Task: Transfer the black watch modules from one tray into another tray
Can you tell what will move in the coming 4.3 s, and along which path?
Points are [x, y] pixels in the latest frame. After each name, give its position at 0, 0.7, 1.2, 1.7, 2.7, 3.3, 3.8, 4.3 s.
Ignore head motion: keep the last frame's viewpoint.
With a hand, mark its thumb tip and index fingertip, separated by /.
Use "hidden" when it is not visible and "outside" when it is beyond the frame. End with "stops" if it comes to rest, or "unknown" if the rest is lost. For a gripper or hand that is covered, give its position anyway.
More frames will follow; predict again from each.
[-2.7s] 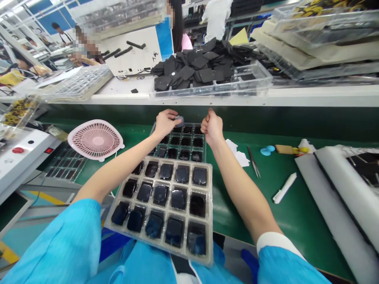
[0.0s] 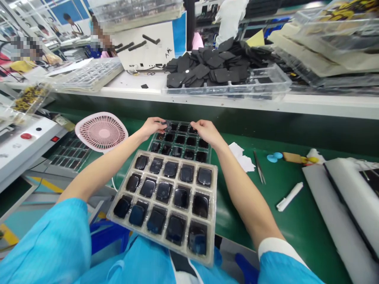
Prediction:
black square foam pad: hidden hidden hidden hidden hidden [153, 145] [156, 131] [171, 126]
left hand: [168, 127]/[165, 123] [160, 133]/[160, 130] [161, 139]/[156, 140] [160, 142]/[158, 139] [170, 133]/[170, 133] [154, 147]/[154, 143] [159, 133]/[157, 129] [166, 127]/[165, 122]

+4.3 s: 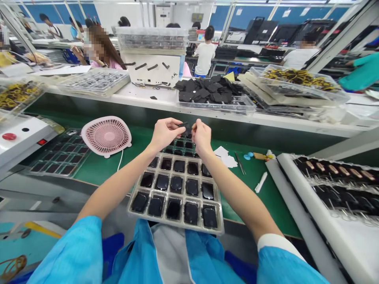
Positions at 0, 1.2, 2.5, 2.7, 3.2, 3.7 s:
clear tray of black watch modules: [181, 147] [181, 147] [184, 149] [182, 178] [181, 190] [180, 176]
beige tray of black watch modules: [176, 189] [176, 189] [176, 189] [176, 189] [179, 227] hidden
left hand: [187, 128]/[182, 125] [145, 149]/[145, 149] [152, 144]/[152, 146] [143, 172]/[146, 169] [135, 196]/[136, 185] [139, 184]/[139, 173]
right hand: [198, 116]/[197, 129] [347, 40]/[336, 57] [217, 152]/[219, 151] [220, 184]/[224, 183] [220, 203]/[219, 195] [216, 191]/[207, 187]

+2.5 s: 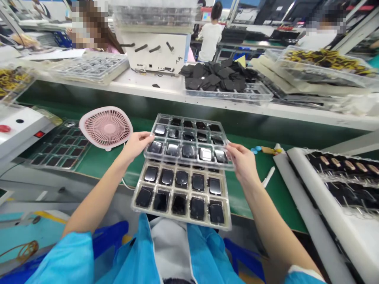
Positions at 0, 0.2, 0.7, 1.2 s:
clear tray of black watch modules: [189, 142] [186, 173] [185, 185] [184, 170]
beige tray of black watch modules: [181, 192] [181, 192] [184, 222] hidden
left hand: [155, 137]/[155, 140] [146, 167]/[148, 164] [138, 192]/[139, 180] [142, 179]/[142, 168]
right hand: [225, 146]/[227, 145] [228, 180]/[231, 179] [227, 199]/[225, 190] [222, 186]/[212, 181]

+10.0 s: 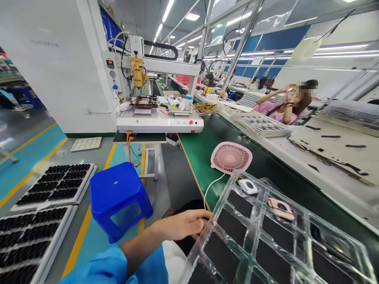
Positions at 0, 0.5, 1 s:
clear tray with black pads and three watch cases: [275, 241] [216, 152] [206, 114]
left hand: [202, 226]/[219, 226] [197, 145]/[204, 142] [188, 103]/[195, 100]

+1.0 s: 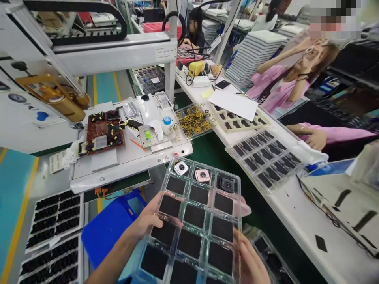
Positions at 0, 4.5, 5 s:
clear tray with black pads and three watch cases: [194, 221] hidden [195, 120]
clear tray of yellow and black rings: [194, 121] [308, 165] [281, 153]
right hand: [237, 233]/[229, 227] [348, 188]/[340, 174] [314, 168]/[295, 165]

